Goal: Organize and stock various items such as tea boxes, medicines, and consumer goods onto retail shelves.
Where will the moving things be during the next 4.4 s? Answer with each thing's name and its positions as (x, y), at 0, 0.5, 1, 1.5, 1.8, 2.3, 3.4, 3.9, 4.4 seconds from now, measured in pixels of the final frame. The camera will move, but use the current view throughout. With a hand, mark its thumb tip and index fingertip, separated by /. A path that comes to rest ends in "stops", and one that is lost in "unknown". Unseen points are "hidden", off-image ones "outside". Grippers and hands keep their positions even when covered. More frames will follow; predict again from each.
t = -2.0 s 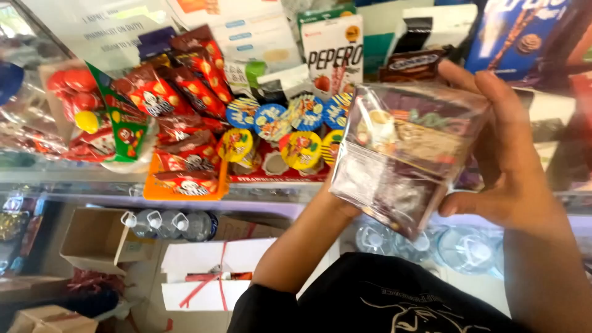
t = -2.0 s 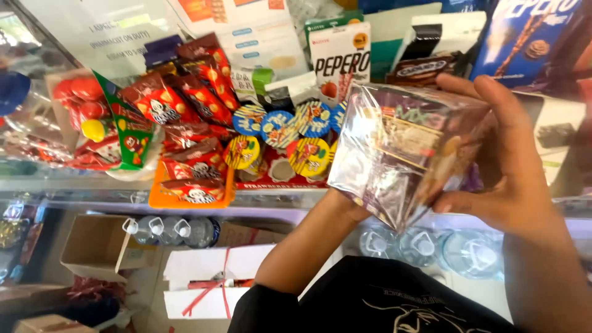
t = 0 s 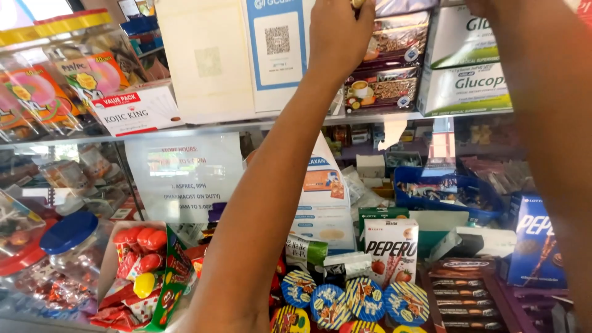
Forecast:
purple MX3 coffee box: (400, 6) outside (357, 5) (332, 14) stops
left hand: (372, 1)/(359, 1) outside (396, 14)/outside outside unknown

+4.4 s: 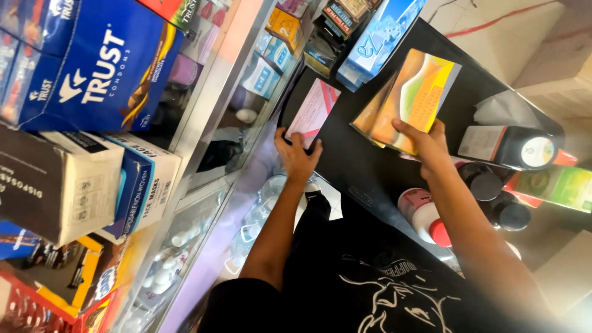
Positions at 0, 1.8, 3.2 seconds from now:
yellow-orange senna tea box: (416, 102) outside hidden
left hand: (317, 141)/(301, 138) outside unknown
right hand: (397, 123)/(421, 118) outside unknown

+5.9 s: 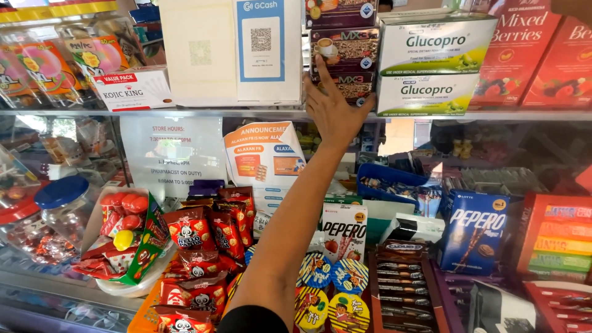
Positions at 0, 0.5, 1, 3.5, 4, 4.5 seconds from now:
purple MX3 coffee box: (340, 11) (338, 12) (334, 6) outside stops
purple MX3 coffee box: (344, 50) (341, 50) (337, 50) (318, 53) stops
purple MX3 coffee box: (348, 90) (344, 89) (339, 88) hidden (314, 96) (314, 96)

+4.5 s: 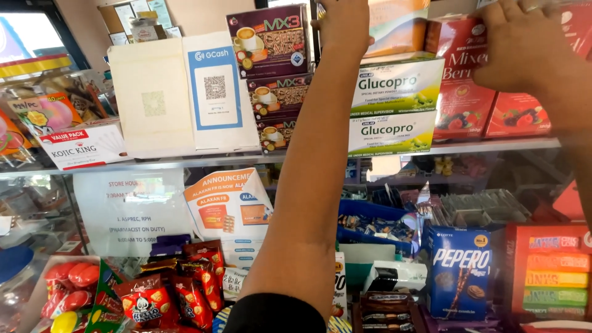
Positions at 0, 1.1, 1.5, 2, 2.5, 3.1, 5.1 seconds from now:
right hand: (485, 68)/(495, 22) outside unknown

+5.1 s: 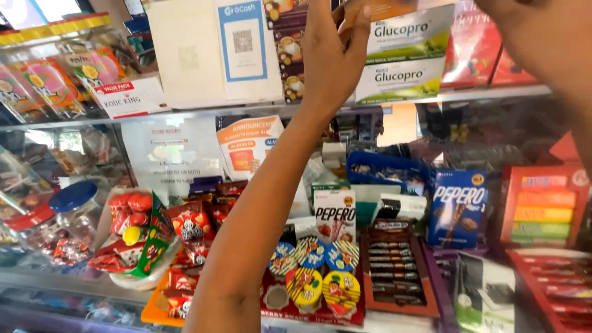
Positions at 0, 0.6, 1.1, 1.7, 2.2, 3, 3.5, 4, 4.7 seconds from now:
left hand: (365, 11)/outside (363, 8)/outside (363, 7)/outside (364, 1)/outside (351, 1)/outside (394, 34)/(389, 6) (458, 160)/(458, 125) outside outside
right hand: outside outside outside outside outside (454, 29)/(444, 7) (470, 158)/(465, 126) outside outside

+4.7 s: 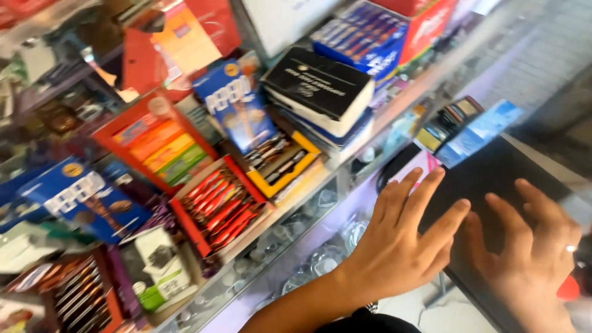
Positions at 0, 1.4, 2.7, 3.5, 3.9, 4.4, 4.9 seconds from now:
left hand: (446, 241)/(459, 205) (587, 314)/outside outside outside outside outside outside
right hand: (479, 218)/(496, 200) outside outside outside outside outside outside

